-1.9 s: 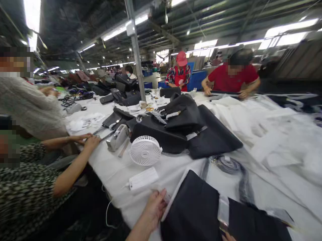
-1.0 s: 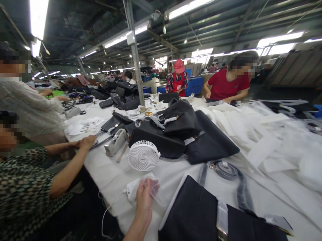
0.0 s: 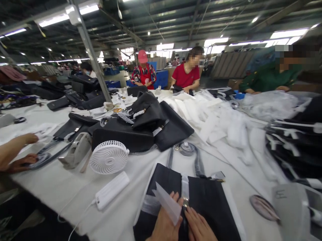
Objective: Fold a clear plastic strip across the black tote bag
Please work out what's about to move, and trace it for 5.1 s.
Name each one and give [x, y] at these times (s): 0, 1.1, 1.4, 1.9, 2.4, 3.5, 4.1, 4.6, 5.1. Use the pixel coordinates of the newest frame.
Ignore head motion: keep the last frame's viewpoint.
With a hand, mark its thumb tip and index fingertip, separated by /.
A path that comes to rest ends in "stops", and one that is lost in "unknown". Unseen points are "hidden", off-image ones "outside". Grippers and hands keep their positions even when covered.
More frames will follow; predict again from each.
clear plastic strip: [162, 203] [173, 214] [179, 219] [183, 222] [193, 229] outside outside outside outside
left hand: [179, 216]/[181, 197] [205, 238]/[202, 211] [208, 240]/[205, 214] outside/[208, 218] outside outside outside outside outside
right hand: [193, 228]/[185, 213] [220, 238]/[217, 221] [225, 231]/[234, 218] [230, 232]/[224, 220] outside/[238, 233] outside outside outside [255, 232]/outside

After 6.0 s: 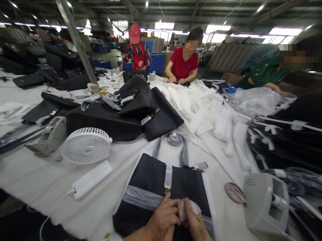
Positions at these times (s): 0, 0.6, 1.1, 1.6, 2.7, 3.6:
clear plastic strip: [179, 208] [166, 206] [163, 205] stops
left hand: [175, 220]/[181, 227] [167, 210]/[159, 187] [151, 204]/[159, 191] [150, 194]/[151, 195] [147, 190]/[147, 194] [149, 212]/[156, 207]
right hand: [185, 198]/[183, 215] [165, 213]/[166, 216] [165, 208]/[167, 213] [163, 209]/[161, 205] [163, 208]/[159, 201] [162, 208]/[158, 200]

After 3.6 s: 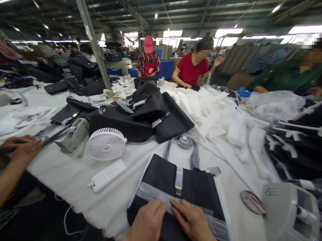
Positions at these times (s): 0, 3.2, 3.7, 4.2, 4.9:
clear plastic strip: [174, 206] hidden hidden [172, 200] [159, 192]
small piece of clear tape: hidden outside outside [178, 211] [144, 186]
right hand: [175, 209]/[170, 201] outside unknown

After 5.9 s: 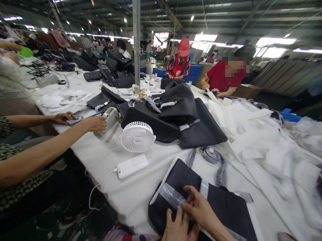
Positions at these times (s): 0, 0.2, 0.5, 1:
right hand: [185, 203]/[183, 189] [186, 203]/[183, 189] [184, 201]/[187, 194] [191, 208]/[190, 203]

